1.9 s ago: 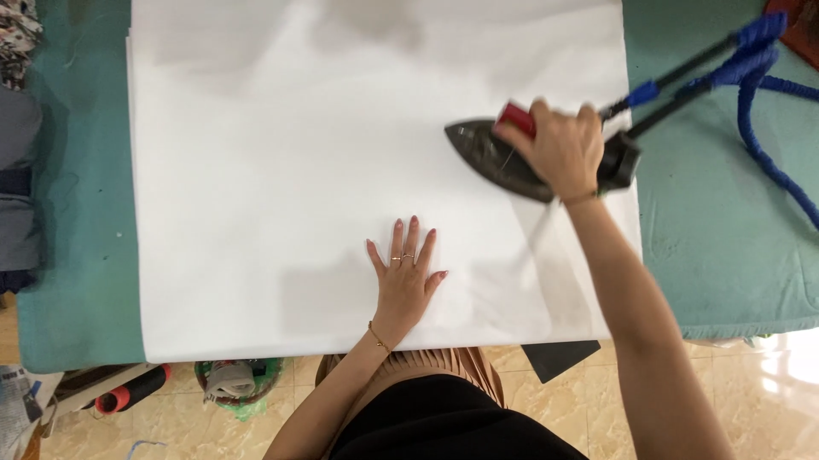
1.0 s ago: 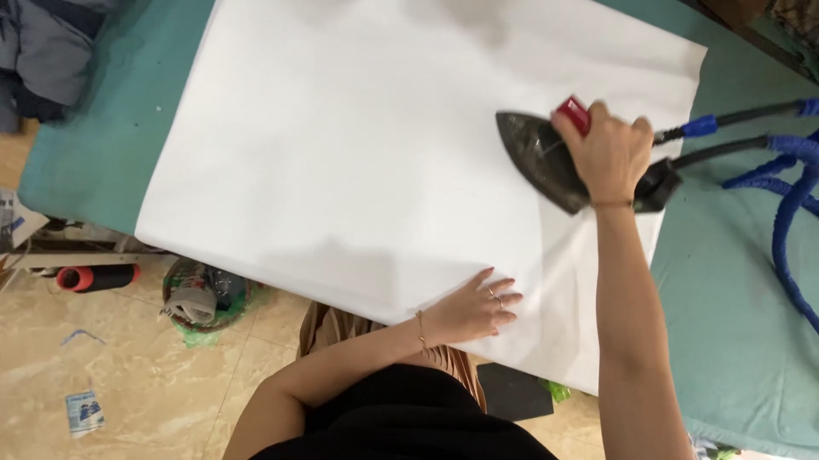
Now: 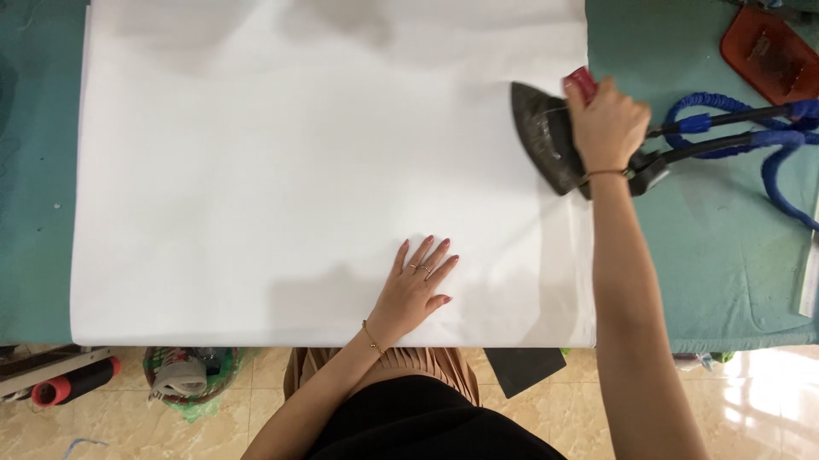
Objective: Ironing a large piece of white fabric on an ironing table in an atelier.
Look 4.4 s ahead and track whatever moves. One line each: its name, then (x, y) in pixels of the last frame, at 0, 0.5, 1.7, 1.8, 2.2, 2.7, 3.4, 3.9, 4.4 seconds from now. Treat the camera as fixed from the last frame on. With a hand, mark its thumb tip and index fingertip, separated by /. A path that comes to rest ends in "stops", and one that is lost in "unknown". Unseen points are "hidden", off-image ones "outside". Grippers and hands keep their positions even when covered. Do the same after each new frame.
steam iron with red handle: (576, 141) (536, 187) (279, 215) (265, 217) (219, 192) (162, 90) (200, 99) (280, 178) (418, 164)
large white fabric: (335, 160) (335, 160) (335, 160) (335, 160) (346, 171) (327, 163) (348, 173) stops
left hand: (452, 301)/(458, 257) (450, 270)/(436, 226) (122, 120)/(81, 95) (125, 77)/(88, 54) (141, 5)/(123, 11) outside (138, 7)/outside (197, 164)/(169, 119) (270, 266)/(246, 221)
right hand: (566, 90)/(597, 108) (511, 150)/(542, 161) (249, 236)/(291, 207) (235, 240)/(283, 217) (189, 214)/(237, 201) (132, 84)/(191, 89) (154, 94)/(214, 96) (235, 173)/(290, 171) (401, 122)/(438, 140)

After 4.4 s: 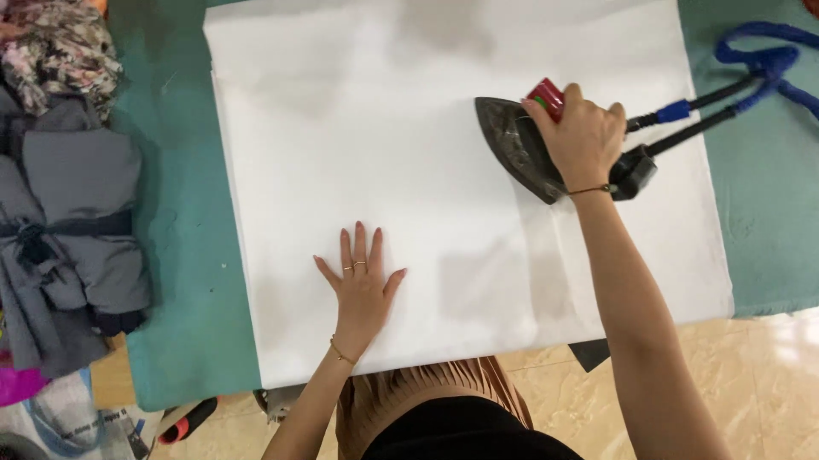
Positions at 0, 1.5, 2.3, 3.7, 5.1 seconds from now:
steam iron with red handle: (557, 149) outside outside stops
large white fabric: (467, 172) (467, 172) (503, 212) (469, 303) (507, 192)
left hand: (405, 272)/(376, 231) (563, 292)/(539, 253) (297, 393)/(256, 406) outside (247, 310)/(244, 294)
right hand: (522, 109)/(559, 122) (814, 102)/outside (724, 161)/(744, 142) (469, 402)/(465, 385) unknown

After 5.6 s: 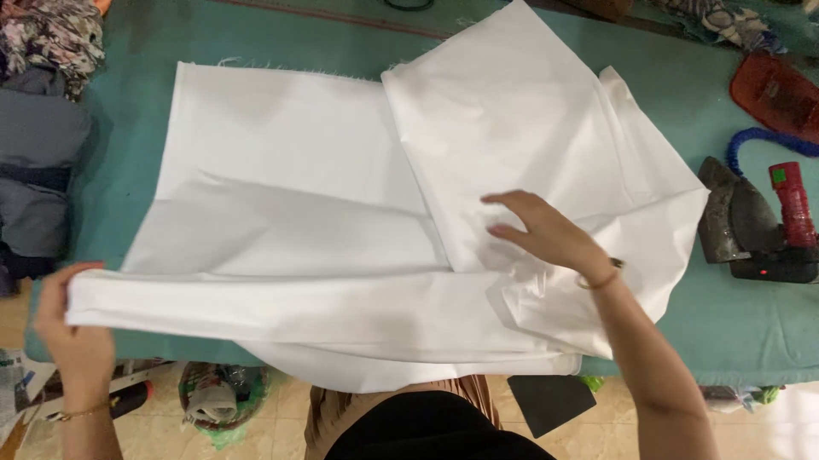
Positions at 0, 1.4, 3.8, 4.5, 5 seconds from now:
large white fabric: (403, 224) (375, 144) (390, 95) (371, 112) (366, 118)
left hand: (110, 286)/(96, 279) (83, 66)/(68, 14) (182, 216)/(209, 218) (196, 116)/(238, 123) (170, 114)/(112, 111)
right hand: (490, 241)/(482, 208) outside (782, 109)/(780, 99) (699, 209)/(705, 204) (594, 226)/(590, 212)

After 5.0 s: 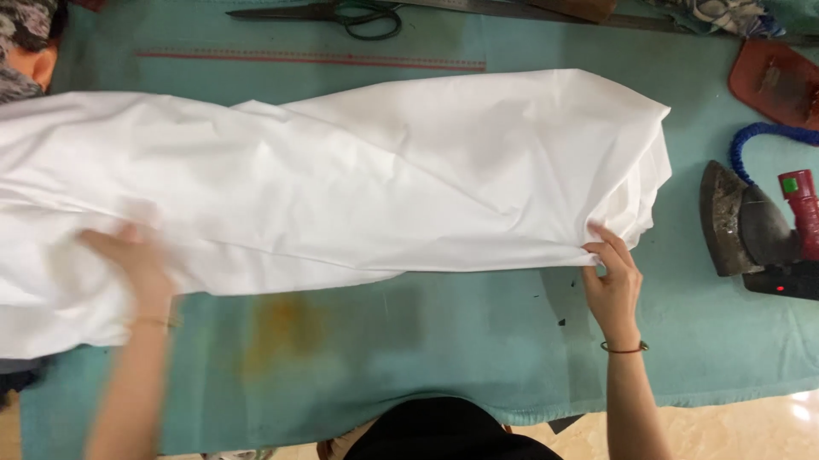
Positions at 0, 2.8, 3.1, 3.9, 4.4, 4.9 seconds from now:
large white fabric: (339, 192) (349, 200) (343, 250) (319, 260) (334, 267) (318, 152)
right hand: (591, 263)/(585, 250) (617, 220)/(642, 206) (642, 284)/(664, 267) (610, 277)/(615, 268) (565, 171)/(594, 169) (590, 30)/(607, 15)

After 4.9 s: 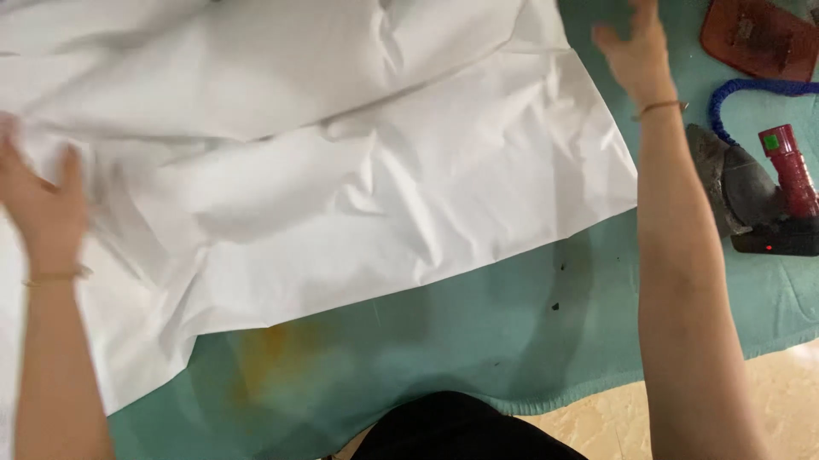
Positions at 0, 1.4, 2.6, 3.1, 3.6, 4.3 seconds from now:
large white fabric: (307, 160) (287, 203) (273, 210) (318, 212) (329, 211) (322, 224)
right hand: (598, 29)/(616, 12) (670, 233)/(660, 227) (555, 189)/(560, 187) (692, 195)/(691, 199) (671, 243)/(689, 228) (729, 212)/(726, 214)

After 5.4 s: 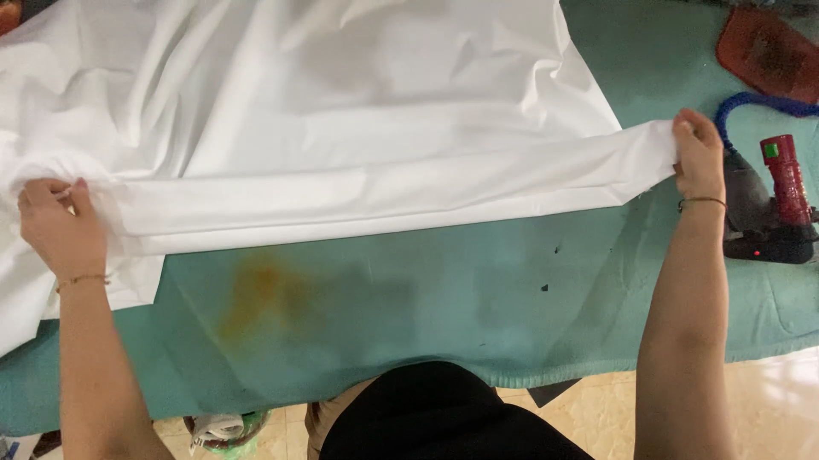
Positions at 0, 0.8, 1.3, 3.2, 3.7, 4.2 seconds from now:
large white fabric: (307, 128) (325, 116) (320, 130) (296, 154) (301, 173) (301, 179)
left hand: (78, 196)/(68, 201) (75, 201)/(71, 208) (239, 215)/(237, 206) (111, 317)/(115, 298) (196, 311)/(198, 321) (176, 311)/(199, 321)
right hand: (680, 119)/(688, 108) (731, 100)/(751, 88) (636, 143)/(679, 111) unknown

